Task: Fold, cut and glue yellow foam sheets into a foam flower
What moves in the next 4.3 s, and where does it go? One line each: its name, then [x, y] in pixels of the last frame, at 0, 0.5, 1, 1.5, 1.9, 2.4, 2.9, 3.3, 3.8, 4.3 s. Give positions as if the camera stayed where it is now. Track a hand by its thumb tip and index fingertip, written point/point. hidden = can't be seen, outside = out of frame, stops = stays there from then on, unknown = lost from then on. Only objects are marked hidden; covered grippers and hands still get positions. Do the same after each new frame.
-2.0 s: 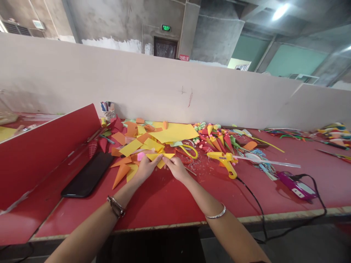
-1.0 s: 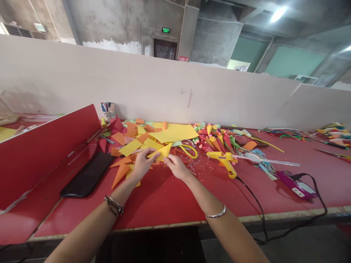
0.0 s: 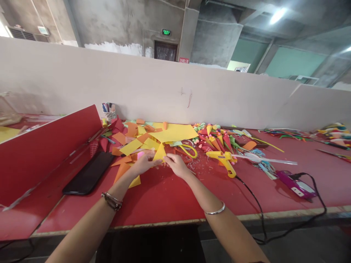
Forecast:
yellow foam triangle: [160, 153] [164, 161] [165, 162] [164, 161] [161, 151] [157, 159] [159, 160] stops
left hand: [163, 161]/[162, 164] [168, 168]/[159, 172] [169, 172]/[160, 173] [168, 169]/[160, 171] [159, 150]/[158, 156] [157, 151]/[156, 157] [156, 152]/[156, 157] [157, 153]/[157, 158] [158, 153]/[157, 160] [163, 158]/[160, 162]
right hand: [164, 157]/[166, 164] [163, 158]/[164, 162] [167, 154]/[171, 161] [166, 154]/[166, 159] [168, 153]/[165, 151] [161, 162]/[158, 157] [165, 156]/[164, 157] [165, 157]/[164, 160] [165, 156]/[168, 157] [165, 155]/[165, 162]

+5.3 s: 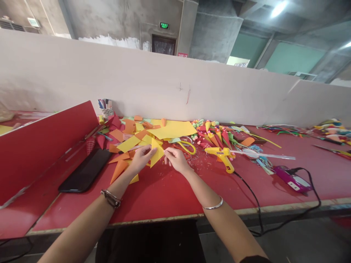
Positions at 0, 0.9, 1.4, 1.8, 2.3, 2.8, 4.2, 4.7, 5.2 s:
left hand: [157, 150]/[155, 155] [157, 151]/[157, 161] [159, 153]/[157, 164] [163, 157]/[160, 161] [163, 159]/[160, 164] [165, 163]/[158, 166] [161, 152]/[156, 161] [160, 153]/[158, 163] [160, 153]/[157, 167]
right hand: [164, 151]/[165, 159] [165, 152]/[164, 155] [166, 150]/[166, 151] [164, 152]/[163, 148] [163, 152]/[164, 157] [162, 154]/[166, 160] [162, 153]/[164, 164] stops

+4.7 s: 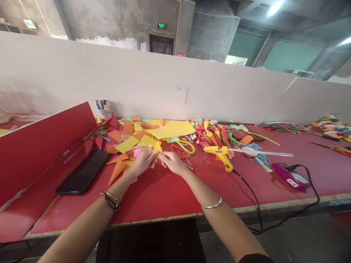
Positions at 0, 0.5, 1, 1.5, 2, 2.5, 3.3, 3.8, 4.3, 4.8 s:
yellow foam triangle: [157, 148] [155, 149] [153, 147] [152, 150] [151, 149] [150, 150] [153, 147] [184, 131] [160, 179] [161, 182]
thin wooden stick: [188, 167] [188, 167] [188, 167] [188, 167] [188, 167] [188, 167] [188, 167] [188, 167] [188, 167] [170, 161]
left hand: [159, 153]/[156, 163] [158, 153]/[156, 167] [155, 150]/[153, 166] [158, 155]/[158, 169] [158, 151]/[155, 164] [158, 151]/[154, 164] [157, 149]/[151, 163] [138, 138]/[148, 143] [164, 215]/[163, 188] [165, 217]/[165, 187]
right hand: [159, 154]/[164, 165] [158, 155]/[164, 164] [159, 155]/[163, 164] [159, 155]/[160, 167] [159, 156]/[161, 166] [157, 157]/[157, 165] [159, 156]/[161, 164] [189, 142]/[186, 151] [166, 183]/[175, 189] [176, 167]/[176, 163]

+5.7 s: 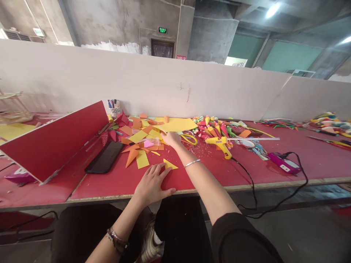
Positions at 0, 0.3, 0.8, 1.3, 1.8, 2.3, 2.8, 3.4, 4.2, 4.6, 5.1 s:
yellow foam triangle: [163, 136] [165, 138] [174, 150] stops
thin wooden stick: [163, 134] [164, 134] [166, 144] [164, 144] [169, 125] [169, 161] [174, 165] [178, 165] hidden hidden hidden
left hand: [175, 189]/[171, 168] [175, 189]/[171, 168] [175, 189]/[171, 169] [175, 189]/[172, 168] [175, 189]/[172, 168] [170, 181]/[170, 166] [173, 171]/[174, 169] [172, 168]/[171, 171] [172, 168]/[168, 171] [170, 165]/[169, 169] [173, 165]/[169, 168]
right hand: [164, 134]/[168, 137] [171, 137]/[171, 138] [176, 150]/[176, 151] [170, 151]/[170, 147] [169, 127]/[167, 133] [185, 168]/[179, 165] [180, 170]/[177, 169] [179, 169]/[177, 171] [178, 167]/[178, 168] [177, 166]/[178, 169] [180, 165]/[181, 168]

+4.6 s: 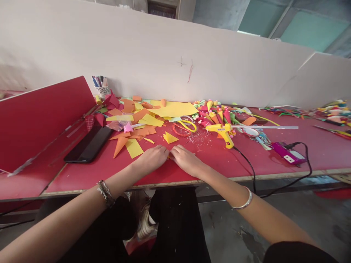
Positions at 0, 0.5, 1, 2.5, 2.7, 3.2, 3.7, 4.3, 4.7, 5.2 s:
yellow foam triangle: [167, 156] [167, 155] [167, 154] [168, 153] [172, 156] [169, 154] [170, 152] [162, 143] [155, 137] [155, 137]
yellow foam triangle: [170, 138] [170, 138] [170, 138] [170, 138] [170, 138] [170, 138] [170, 138] [170, 138] [170, 138] [164, 134]
thin wooden stick: hidden hidden hidden hidden hidden hidden hidden [163, 145] [174, 128] [164, 140]
left hand: [163, 156]/[163, 159] [167, 156]/[163, 158] [168, 153]/[161, 162] [170, 155]/[166, 163] [167, 156]/[164, 158] [164, 154]/[156, 159] [162, 147]/[158, 152] [153, 142]/[149, 142] [149, 137]/[145, 127] [163, 140]/[161, 141]
right hand: [171, 156]/[173, 159] [175, 155]/[176, 158] [177, 154]/[173, 155] [175, 154]/[175, 154] [172, 155]/[176, 157] [171, 156]/[171, 158] [169, 152]/[175, 161] [171, 154]/[171, 149] [177, 140]/[176, 132] [168, 138]/[170, 141]

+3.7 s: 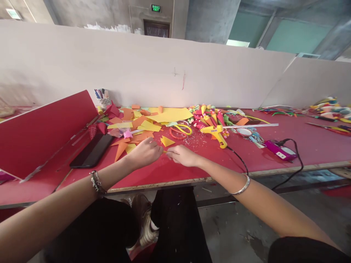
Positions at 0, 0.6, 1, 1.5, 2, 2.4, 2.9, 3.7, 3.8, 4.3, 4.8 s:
yellow foam triangle: [164, 151] [156, 144] [150, 138] stops
yellow foam triangle: [167, 142] [167, 142] [167, 142] [161, 138] [157, 137] [158, 136] [157, 138] [158, 144] [158, 145] [157, 148] [165, 164]
thin wooden stick: hidden [161, 147] [170, 132] [161, 143] [157, 140] [161, 141] [160, 145] [162, 150] [160, 152] [161, 156] [163, 156]
left hand: [159, 149]/[156, 154] [151, 145]/[147, 145] [147, 141]/[143, 132] [160, 143]/[158, 144] [156, 133]/[155, 138] [158, 138]/[159, 137] unknown
right hand: [166, 153]/[171, 161] [168, 156]/[168, 151] [173, 142]/[172, 135] [164, 140]/[167, 143] [168, 138]/[164, 137] [168, 138]/[167, 137] [169, 139]/[170, 141] [166, 150]/[170, 154] [167, 151]/[171, 155] [168, 152]/[170, 152] [169, 161]/[176, 168]

